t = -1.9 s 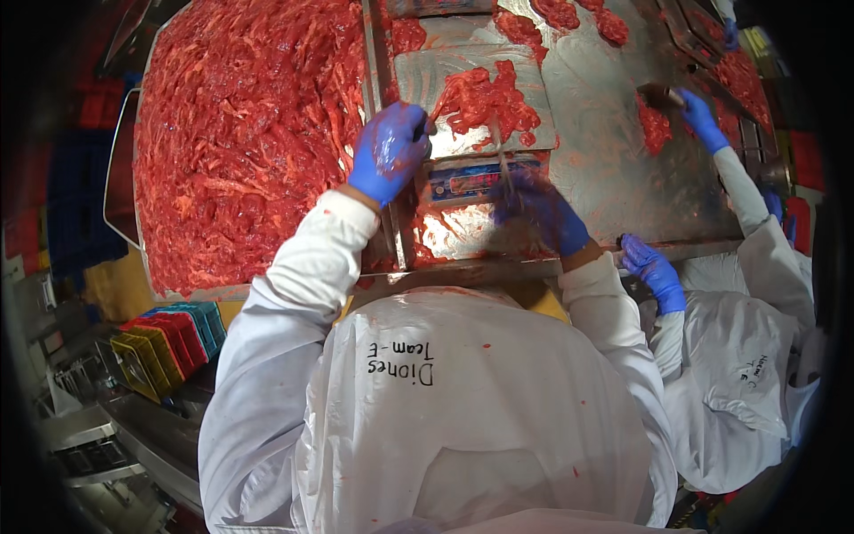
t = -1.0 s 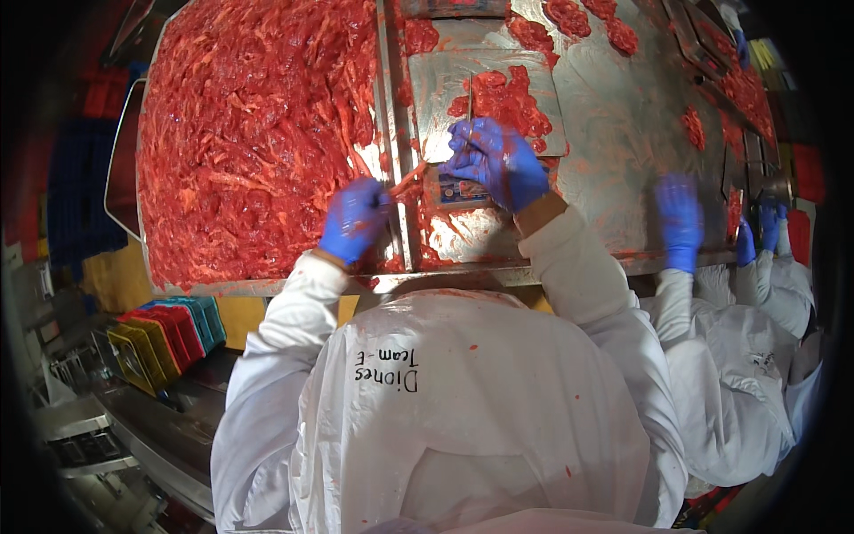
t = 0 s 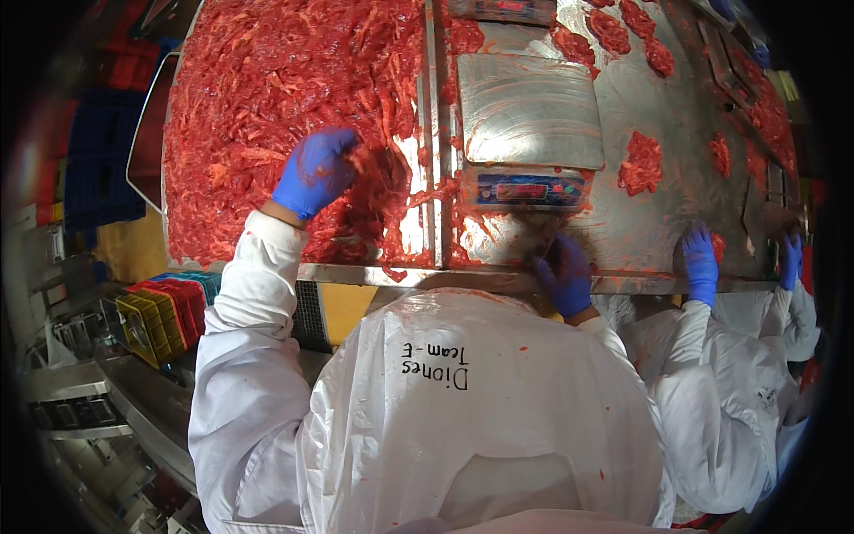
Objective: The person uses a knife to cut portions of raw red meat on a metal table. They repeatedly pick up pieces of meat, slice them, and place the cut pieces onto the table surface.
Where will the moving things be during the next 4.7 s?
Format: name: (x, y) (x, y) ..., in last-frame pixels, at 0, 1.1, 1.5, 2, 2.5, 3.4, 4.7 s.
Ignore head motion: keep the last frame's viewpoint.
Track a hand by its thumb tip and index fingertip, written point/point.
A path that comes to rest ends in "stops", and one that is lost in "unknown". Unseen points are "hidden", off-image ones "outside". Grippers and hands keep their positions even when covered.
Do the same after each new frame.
metal scissors: (551, 243) (546, 235) (568, 151) (462, 218) (517, 190) (571, 185) hidden
fat-streaked portion of raw meat: (363, 167) (531, 107) (529, 104) (534, 109) (534, 109) (534, 109) (624, 86)
left hand: (353, 161)/(350, 151) (417, 41)/(412, 39) (489, 119)/(487, 110) (422, 213)/(417, 205) (463, 159)/(454, 160) (401, 135)/(373, 88) (399, 196)/(396, 182)
right hand: (535, 262)/(552, 232) (536, 256)/(553, 231) (562, 163)/(559, 154) (467, 247)/(465, 244) (516, 230)/(509, 217) (578, 197)/(580, 185) (580, 90)/(595, 65)

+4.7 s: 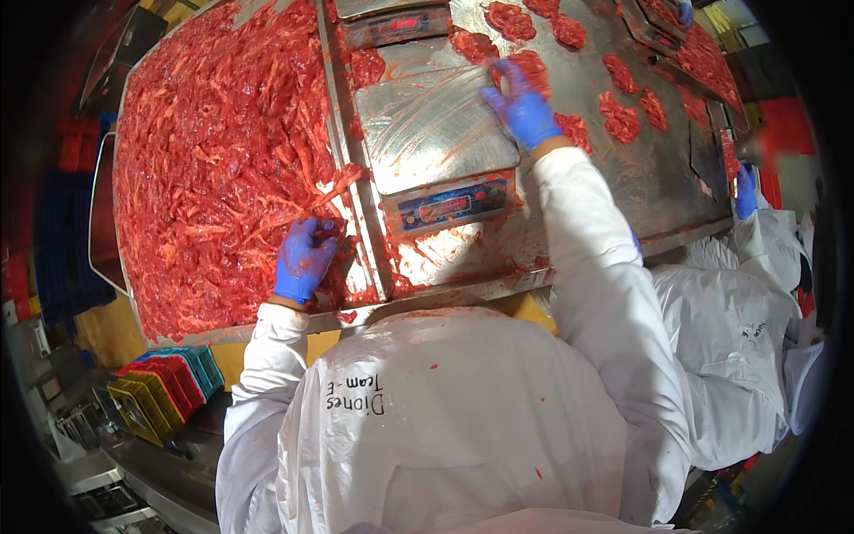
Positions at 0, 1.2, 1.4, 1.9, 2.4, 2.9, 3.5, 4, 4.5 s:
metal scissors: hidden (507, 233) (508, 234) (505, 236) (503, 237) (502, 234) (501, 233) (498, 157) (442, 193)
fat-streaked portion of raw meat: (527, 73) (559, 83) stops
thick portion of raw meat: hidden (367, 252) (333, 219) (278, 168) (289, 262) (403, 131) (382, 141) (460, 114) (454, 136)
left hand: (332, 243)/(327, 230) (358, 264)/(355, 249) (317, 232)/(315, 216) (259, 162)/(254, 154) (287, 266)/(278, 264) (378, 166)/(379, 117) (377, 167)/(379, 144) (438, 157)/(426, 139) (412, 201)/(406, 205)
right hand: (482, 92)/(493, 62) (502, 257)/(508, 231) (501, 257)/(507, 231) (495, 258)/(506, 232) (493, 258)/(506, 231) (495, 256)/(504, 229) (494, 257)/(504, 231) (487, 197)/(479, 184) (459, 211)/(441, 219)

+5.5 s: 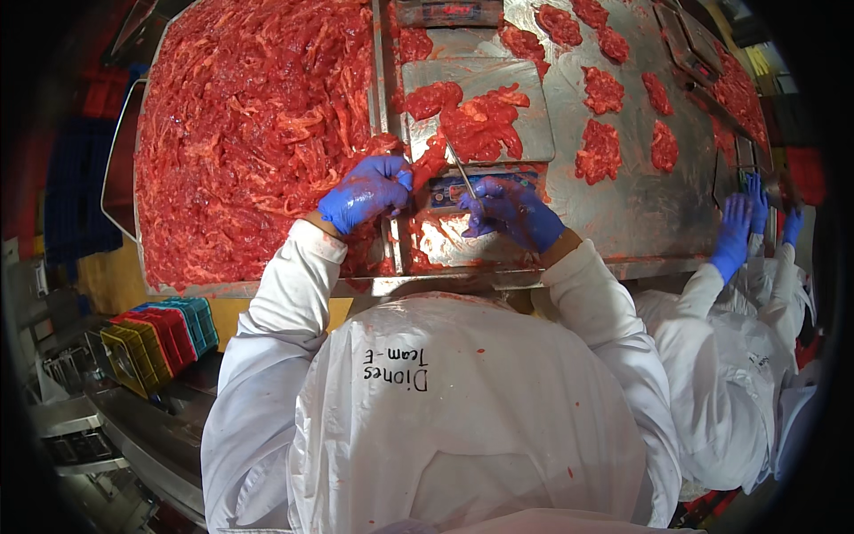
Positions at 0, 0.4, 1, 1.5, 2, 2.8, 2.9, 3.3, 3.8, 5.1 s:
metal scissors: (463, 174) (452, 174) (452, 168) (519, 199) (512, 107) (489, 162) (496, 170) (478, 163) (470, 165) (525, 118)
thick portion of raw meat: (480, 125) (479, 126) (477, 127) (487, 126) (482, 109) (491, 117) (491, 117) (491, 117) (491, 117) (499, 108)
thick strip of raw meat: (427, 166) (423, 177) (416, 181) (331, 168) hidden hidden hidden hidden hidden hidden
left hand: (409, 205)/(408, 199) (407, 219)/(405, 212) (400, 233)/(402, 227) (301, 189)/(297, 169) (446, 128)/(453, 95) (428, 168)/(428, 158) (427, 162)/(426, 152) (444, 159)/(443, 149) (428, 165)/(433, 154) (459, 150)/(469, 99)
right hand: (476, 191)/(464, 196) (462, 199)/(454, 202) (448, 193)/(445, 193) (506, 232)/(502, 224) (492, 128)/(491, 117) (503, 184)/(492, 192) (517, 197)/(498, 202) (506, 191)/(486, 194) (481, 175)/(467, 184) (500, 156)/(500, 142)

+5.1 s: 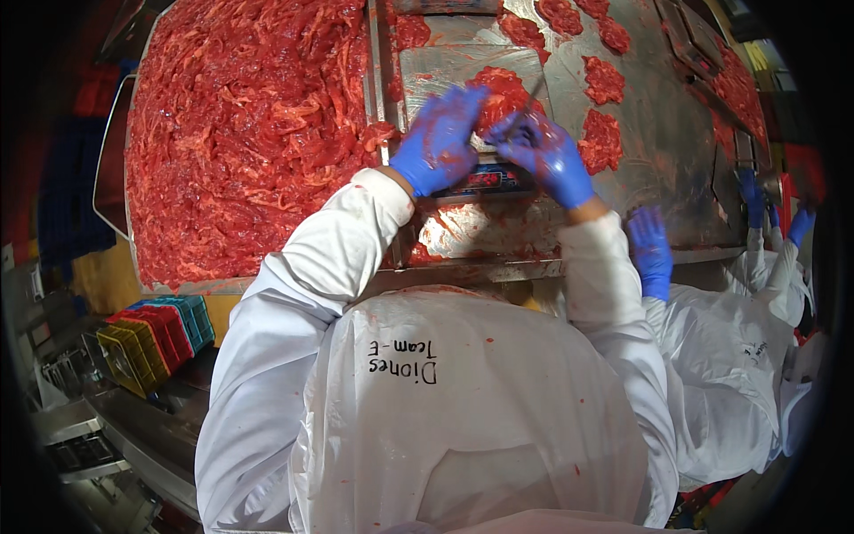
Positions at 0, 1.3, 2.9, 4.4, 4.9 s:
metal scissors: (526, 107) (569, 180) (460, 160) (480, 162) (408, 160)
thick portion of raw meat: (499, 96) (608, 155) hidden hidden hidden
round portion of raw meat: hidden (309, 157) (482, 106) (476, 103) (592, 105)
left hand: (458, 139)/(468, 87) (317, 185)/(311, 177) (426, 159)/(423, 153) (433, 154)/(431, 147) (331, 183)/(331, 171)
right hand: (501, 146)/(500, 131) (543, 199)/(564, 173) (475, 185)/(453, 183) (496, 192)/(483, 191) (396, 179)/(386, 139)

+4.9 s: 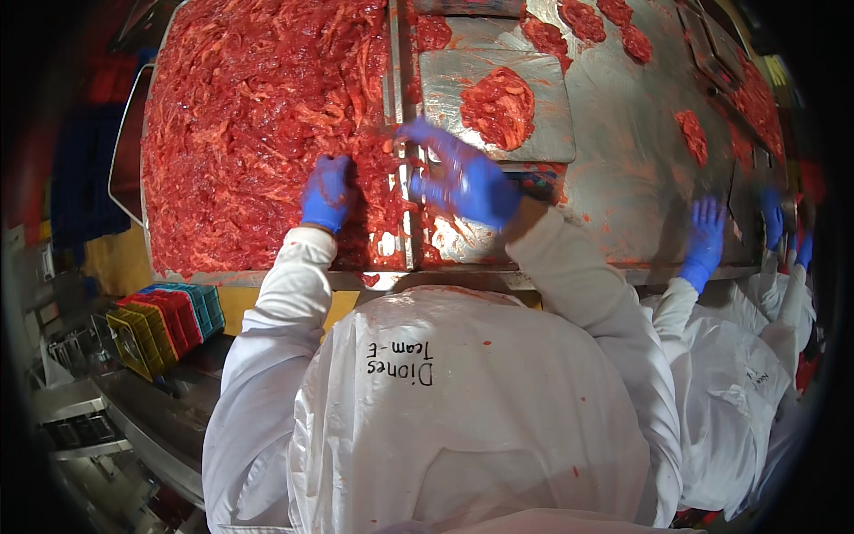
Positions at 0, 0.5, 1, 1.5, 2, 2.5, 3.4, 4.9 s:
metal scissors: (424, 166) (604, 175) (531, 211) (483, 174) (524, 198) (494, 218) (538, 213) (419, 184)
stringy portion of raw meat: (350, 158) (355, 143) (477, 117) (501, 122) (511, 116) stops
left hand: (347, 181)/(348, 169) (352, 145)/(358, 127) (445, 89)/(440, 60) (429, 145)/(417, 135) (320, 175)/(299, 141) (422, 158)/(424, 148) (407, 131)/(398, 122) (385, 145)/(386, 110)
right hand: (412, 185)/(403, 142) (572, 192)/(587, 173) (521, 236)/(526, 214) (506, 200)/(484, 204) (525, 242)/(517, 220) (503, 262)/(501, 244) (536, 247)/(530, 228) (415, 198)/(409, 158)

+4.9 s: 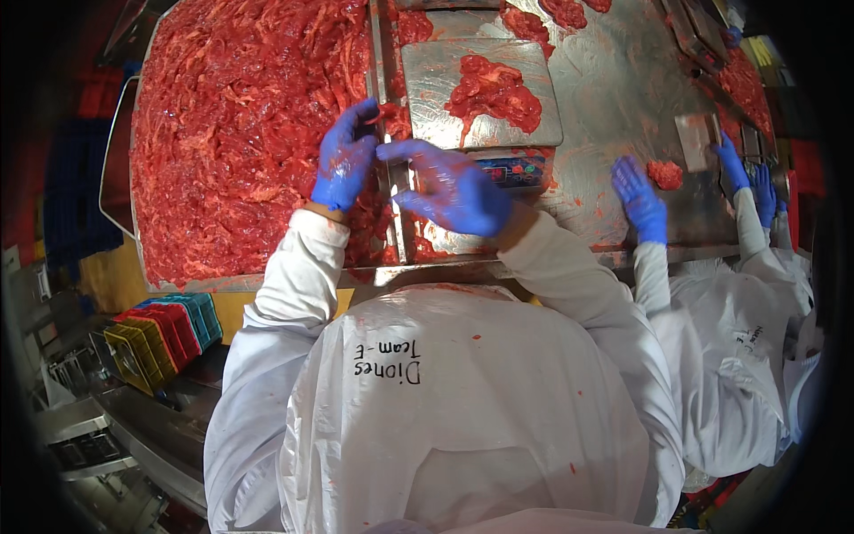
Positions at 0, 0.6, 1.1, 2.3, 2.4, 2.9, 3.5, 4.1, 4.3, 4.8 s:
metal scissors: (407, 174) (569, 182) (539, 211) (532, 207) (535, 210) (514, 151) (486, 141) (464, 113) (466, 135) (567, 167)
two-lobed portion of raw meat: hidden hidden (377, 203) (499, 85) (506, 86) (499, 84) stops
small chunk of raw meat: hidden hidden hidden hidden hidden hidden (458, 135) (451, 135) (438, 142) hidden
left hand: (372, 139)/(371, 104) (272, 195)/(251, 195) (379, 208)/(375, 201) (459, 93)/(467, 64) (434, 82)/(438, 54) (467, 142)/(469, 125) (447, 168)/(446, 153) (446, 170)/(444, 158) (398, 166)/(394, 154) (355, 148)/(340, 124)
right hand: (404, 187)/(396, 148) (549, 195)/(566, 170) (525, 238)/(538, 210) (520, 233)/(534, 208) (520, 234)/(534, 209) (517, 164)/(509, 157) (499, 162)/(494, 166) (474, 137)/(476, 139) (476, 163)/(476, 170) (558, 172)/(557, 161)

